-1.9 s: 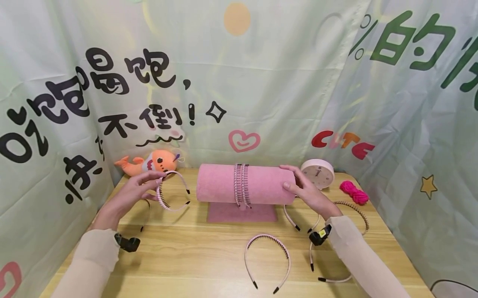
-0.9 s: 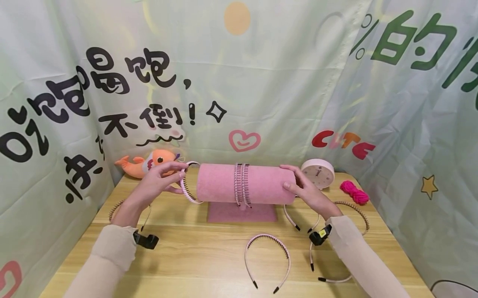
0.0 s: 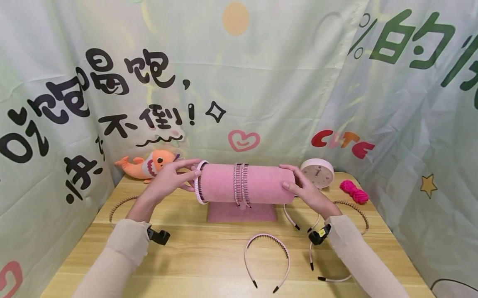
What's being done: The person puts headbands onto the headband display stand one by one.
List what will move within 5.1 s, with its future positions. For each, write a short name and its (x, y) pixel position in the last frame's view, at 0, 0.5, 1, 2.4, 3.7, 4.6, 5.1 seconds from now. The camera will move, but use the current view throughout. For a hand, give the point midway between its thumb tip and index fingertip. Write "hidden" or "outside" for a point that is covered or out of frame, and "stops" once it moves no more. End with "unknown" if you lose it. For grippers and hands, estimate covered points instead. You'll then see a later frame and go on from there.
light pink toothed headband: (197, 181) (199, 181) (203, 182) (223, 182) (230, 182) stops
left hand: (205, 168) (203, 169) (209, 172) (228, 176) (216, 170) (152, 176) (139, 190)

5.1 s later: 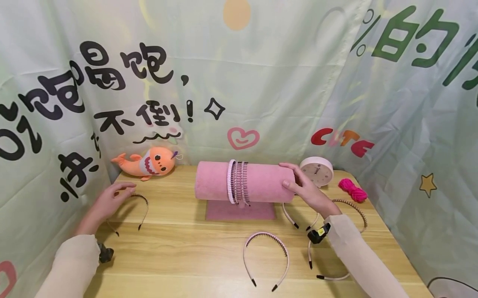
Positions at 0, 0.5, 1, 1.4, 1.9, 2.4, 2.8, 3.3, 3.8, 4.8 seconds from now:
dusty pink striped headband: (125, 197) (124, 197) (124, 200) (121, 204) (123, 207) (125, 207) (126, 203) (132, 199) (142, 195) (163, 181)
left hand: (137, 187) (133, 198) (131, 202) (128, 201) (130, 203) (131, 203) (133, 195) (140, 188) (149, 184) (169, 172)

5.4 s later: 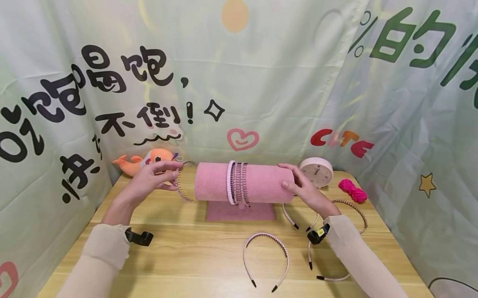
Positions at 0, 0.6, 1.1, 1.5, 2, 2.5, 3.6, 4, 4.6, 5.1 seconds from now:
dusty pink striped headband: (178, 180) (189, 180) (194, 180) (198, 181) (198, 181) (202, 181) (224, 181) stops
left hand: (183, 171) (194, 170) (199, 168) (203, 168) (203, 173) (208, 175) (230, 172) (218, 169) (189, 191) (209, 221)

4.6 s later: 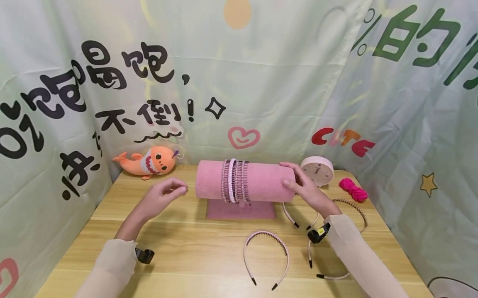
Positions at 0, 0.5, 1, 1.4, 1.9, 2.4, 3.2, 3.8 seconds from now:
light pink toothed headband: (266, 232) (266, 232) (266, 232) (266, 232) (266, 233) (257, 230) (245, 230) (228, 229)
left hand: (190, 189) (210, 219) (238, 232) (259, 239) (268, 239) (260, 235) (253, 238) (236, 234)

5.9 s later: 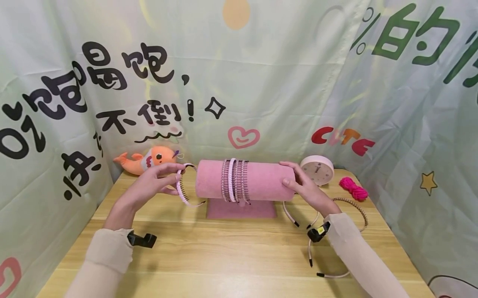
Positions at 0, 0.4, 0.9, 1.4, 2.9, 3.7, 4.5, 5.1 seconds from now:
light pink toothed headband: (179, 183) (185, 178) (194, 178) (198, 178) (215, 178) stops
left hand: (186, 173) (192, 168) (202, 165) (204, 163) (220, 169) (217, 169) stops
right hand: (286, 172) (286, 172) (286, 172) (286, 172) (286, 172) (286, 172) (286, 171) (299, 169)

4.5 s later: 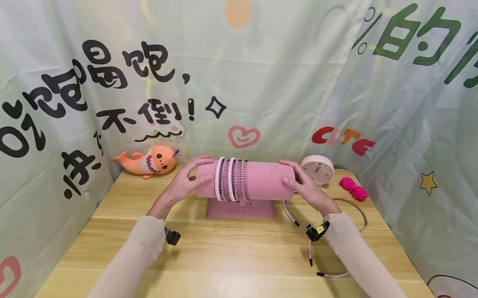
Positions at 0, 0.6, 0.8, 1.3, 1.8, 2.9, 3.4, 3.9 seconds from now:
light pink toothed headband: (309, 243) (309, 243) (309, 243) (309, 243) (309, 243) (335, 233) stops
right hand: (286, 171) (300, 169) (309, 176) (331, 206) (337, 230) (338, 232) (336, 225) (335, 226)

